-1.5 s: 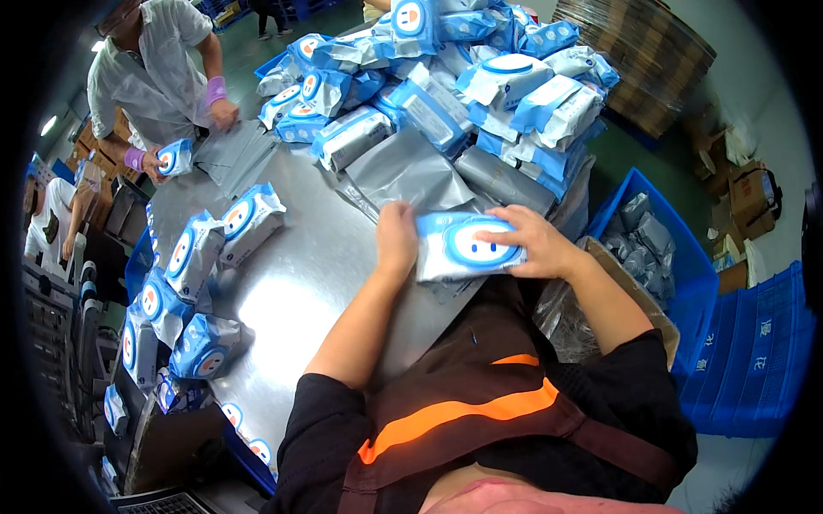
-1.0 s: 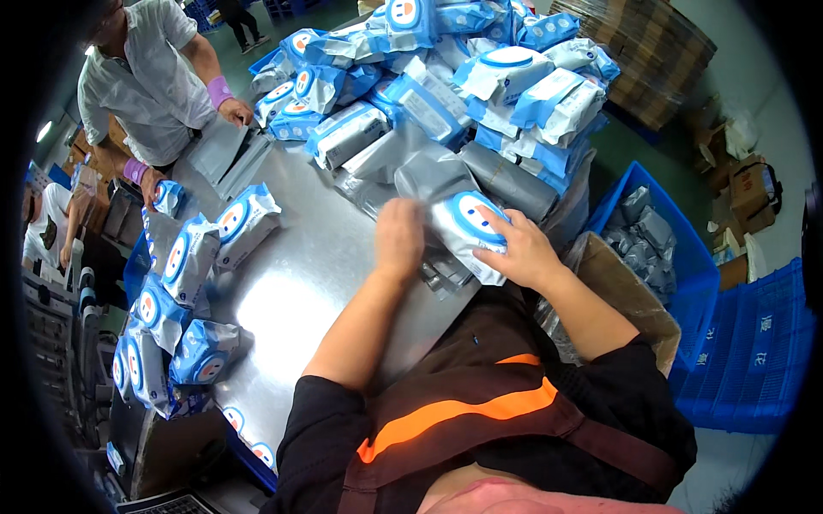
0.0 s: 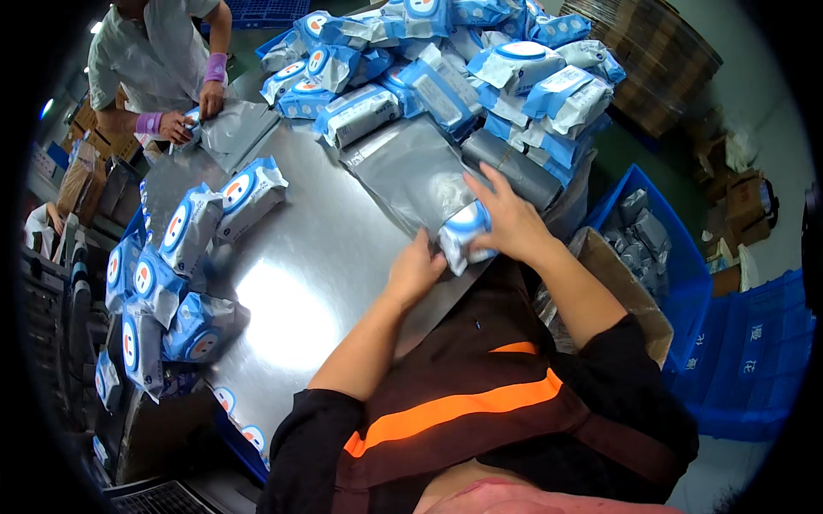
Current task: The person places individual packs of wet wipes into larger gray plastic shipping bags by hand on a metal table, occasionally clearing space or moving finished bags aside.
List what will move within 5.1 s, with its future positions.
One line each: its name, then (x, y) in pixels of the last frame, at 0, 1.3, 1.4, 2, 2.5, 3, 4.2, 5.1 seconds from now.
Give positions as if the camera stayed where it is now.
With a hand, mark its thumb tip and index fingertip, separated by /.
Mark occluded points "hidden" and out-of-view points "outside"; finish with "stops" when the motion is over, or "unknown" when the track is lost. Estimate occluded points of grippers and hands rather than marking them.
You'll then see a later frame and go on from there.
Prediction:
gray plastic shipping bag: (414, 177) (427, 205) (431, 207) (419, 200) (447, 226) (667, 230) hidden hidden
blue and white wet wipes pack: (251, 195) (251, 195) (251, 195) (251, 195) (251, 195) (314, 213) (492, 220) (473, 231)
gray plastic shipping bag: hidden hidden hidden hidden (421, 154) (421, 154) (413, 165) (413, 174)
left hand: (439, 254)/(427, 236) (396, 255)/(398, 271) (385, 256)/(386, 255) (386, 224)/(382, 212) (372, 210)/(360, 182) (314, 243)/(304, 186) (428, 203)/(427, 197) (438, 252)/(410, 215)
right hand: (476, 244)/(467, 177) (603, 333)/(608, 329) (602, 324)/(608, 311) (459, 202)/(460, 217) (487, 213)/(472, 207) (622, 229)/(641, 215) (512, 260)/(507, 214) (468, 260)/(493, 206)

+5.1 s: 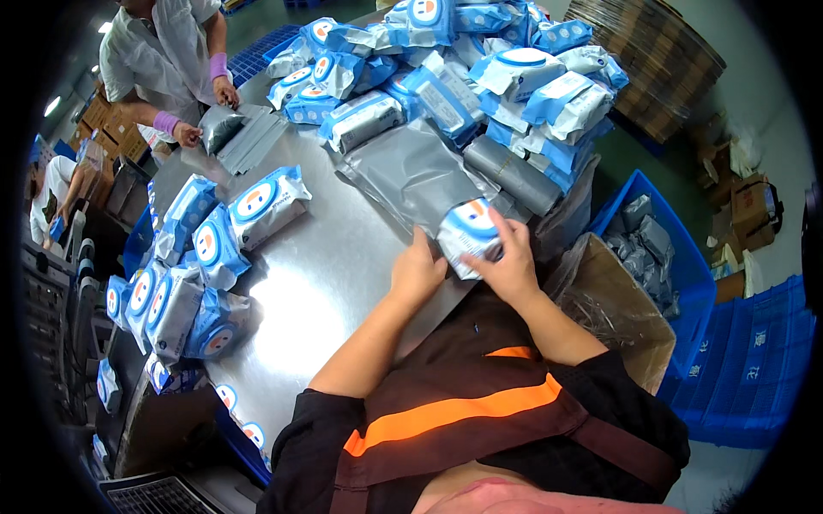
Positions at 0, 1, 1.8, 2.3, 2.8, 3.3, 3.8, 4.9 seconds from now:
gray plastic shipping bag: (414, 180) (406, 200) (422, 212) (410, 204) (405, 201) (489, 259) hidden hidden
blue and white wet wipes pack: (267, 206) (267, 206) (267, 206) (267, 206) (267, 206) (290, 188) (379, 262) (482, 221)
gray plastic shipping bag: hidden hidden hidden hidden hidden (432, 181) (432, 181) (405, 159)
left hand: (438, 256)/(412, 220) (396, 252)/(408, 265) (373, 259)/(370, 230) (384, 232)/(379, 216) (384, 229)/(376, 213) (303, 198)/(277, 170) (354, 289)/(357, 263) (420, 201)/(419, 197)
right hand: (467, 264)/(492, 211) (429, 252)/(430, 240) (599, 305)/(604, 290) (450, 209)/(456, 222) (439, 183)/(445, 190) (530, 240)/(509, 223) (511, 257)/(517, 221) (504, 258)/(487, 216)

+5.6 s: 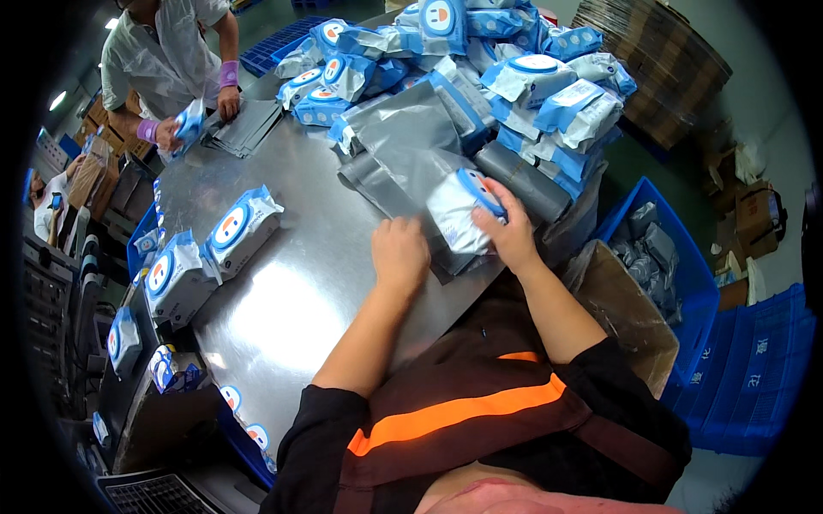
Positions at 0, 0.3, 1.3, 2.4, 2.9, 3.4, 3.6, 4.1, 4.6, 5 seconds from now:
blue and white wet wipes pack: (465, 212) (476, 245) hidden hidden hidden hidden hidden hidden hidden hidden
gray plastic shipping bag: (411, 148) (422, 195) (430, 210) (434, 220) (431, 217) (454, 241) (542, 256) hidden hidden hidden
blue and white wet wipes pack: (177, 279) (177, 279) (177, 279) (177, 279) (177, 279) (177, 279) (260, 188) (402, 178) (479, 181) (495, 178)
gray plastic shipping bag: hidden hidden hidden hidden hidden (405, 177) (405, 177) (405, 177) (431, 203) (433, 201)
left hand: (420, 231)/(419, 224) (443, 278)/(443, 285) (434, 272)/(435, 289) (400, 265)/(400, 239) (399, 240)/(396, 225) (409, 246)/(404, 222) (285, 196)/(252, 156) (397, 226)/(429, 169) (412, 179)/(406, 178) (430, 226)/(413, 218)
right hand: (474, 217)/(488, 179) (474, 241)/(500, 198) (469, 253)/(472, 245) (578, 283)/(586, 256) (468, 218)/(470, 227) (487, 226)/(473, 217) (589, 256)/(565, 235) (501, 232)/(526, 161) (485, 189)/(501, 159) (514, 201)/(513, 158)

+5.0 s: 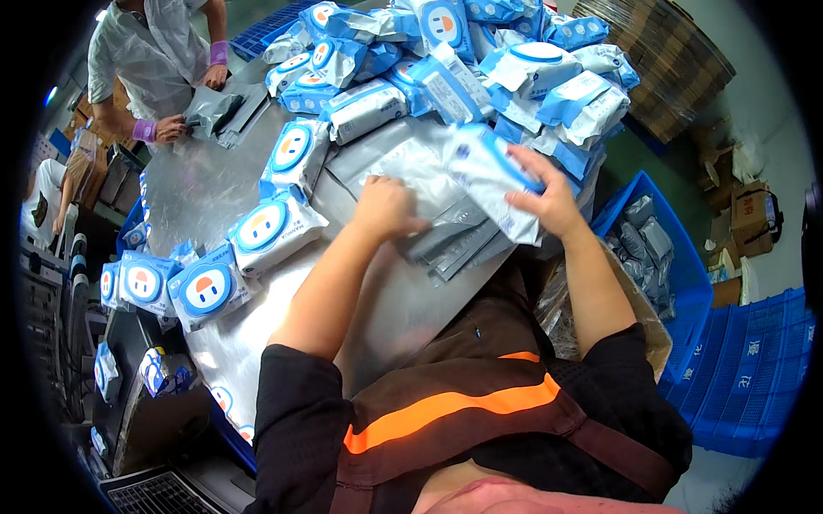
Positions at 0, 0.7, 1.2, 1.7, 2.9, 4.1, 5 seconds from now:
blue and white wet wipes pack: (495, 180) (461, 220) (474, 204) (456, 243) hidden hidden hidden
gray plastic shipping bag: (424, 193) (393, 161) (404, 150) (402, 178) (414, 173) (387, 178) (533, 247)
left hand: (421, 220)/(404, 211) (420, 195)/(420, 188) (433, 221)/(404, 178) (425, 252)/(422, 236) (434, 226)/(436, 234) (365, 241)/(377, 215) (282, 266)/(261, 209)
right hand: (511, 198)/(510, 151) (468, 241)/(464, 200) (472, 204)/(497, 158) (474, 257)/(472, 182) (452, 224)/(448, 215) (455, 220)/(450, 219) (582, 249)/(569, 234)

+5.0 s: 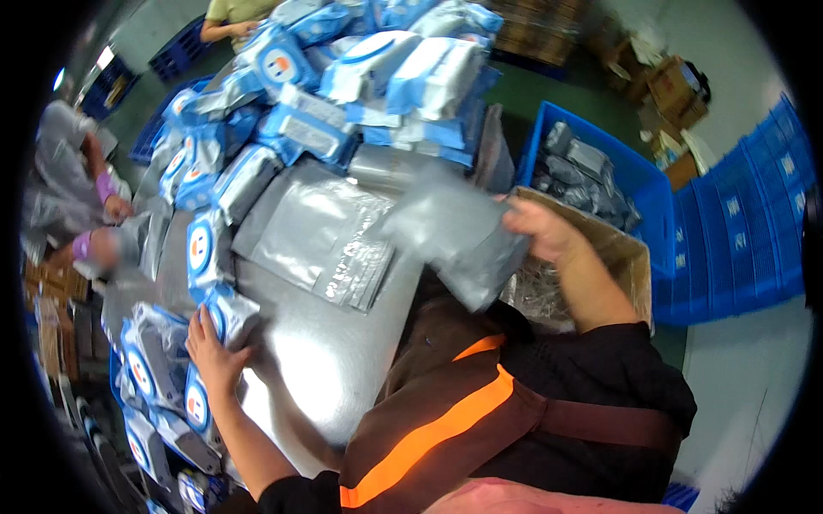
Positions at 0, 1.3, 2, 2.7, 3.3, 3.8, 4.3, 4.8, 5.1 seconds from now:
blue and white wet wipes pack: (229, 319) (392, 228) (418, 193) hidden hidden hidden hidden hidden hidden
gray plastic shipping bag: (321, 235) (296, 210) (328, 190) (322, 235) (322, 247) (323, 252) (336, 266) (322, 256) (322, 238)
left hand: (245, 348)/(204, 306) (304, 238)/(302, 234) (368, 258)/(370, 263) (355, 303)/(367, 309) (328, 327)/(347, 335) (329, 332)/(348, 340) (331, 339)/(344, 351) (322, 320)/(322, 286) (295, 277)/(290, 258)
right hand: (505, 215)/(489, 204) (399, 255)/(371, 217) (374, 226)/(388, 167) (361, 234)/(339, 200) (350, 334)/(346, 327) (346, 335)/(342, 328) (545, 270)/(547, 269) (390, 261)/(366, 258) (361, 226)/(367, 237)

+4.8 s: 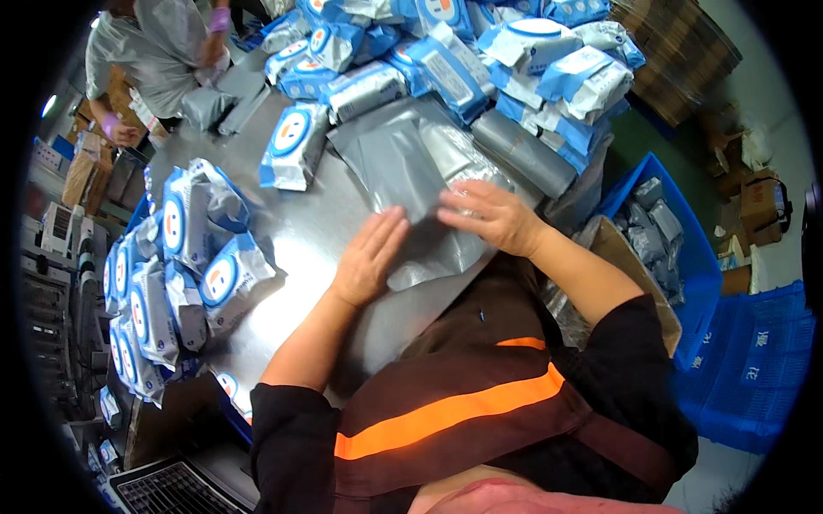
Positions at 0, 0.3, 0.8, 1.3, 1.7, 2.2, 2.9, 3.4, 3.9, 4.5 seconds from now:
gray plastic shipping bag: (409, 193) (411, 176) (409, 207) (692, 239) hidden hidden hidden hidden hidden hidden
blue and white wet wipes pack: (237, 279) (237, 279) (237, 279) (237, 279) (234, 281) (269, 293) (271, 237) (264, 363) (258, 400) (257, 372)
small blue dotted wipes pack: hidden hidden hidden hidden hidden hidden hidden (196, 386) (253, 461) hidden
small light blue and white wipes pack: hidden hidden hidden hidden hidden hidden hidden (198, 418) (333, 458) hidden
left hand: (384, 252)/(400, 219) (373, 202)/(376, 182) (369, 227)/(372, 198) (397, 263)/(400, 244) (283, 242)/(240, 206) (327, 308)/(311, 257) (185, 241)/(171, 241) (222, 397)/(217, 392) (253, 490)/(250, 491) (264, 375)/(271, 334)
right hand: (473, 224)/(455, 211) (454, 182)/(455, 194) (429, 186)/(429, 182) (691, 248)/(702, 247) (449, 223)/(442, 198) (403, 258)/(385, 224) (313, 235)/(291, 190) (310, 355)/(268, 319) (269, 365)/(263, 367) (292, 356)/(276, 299)

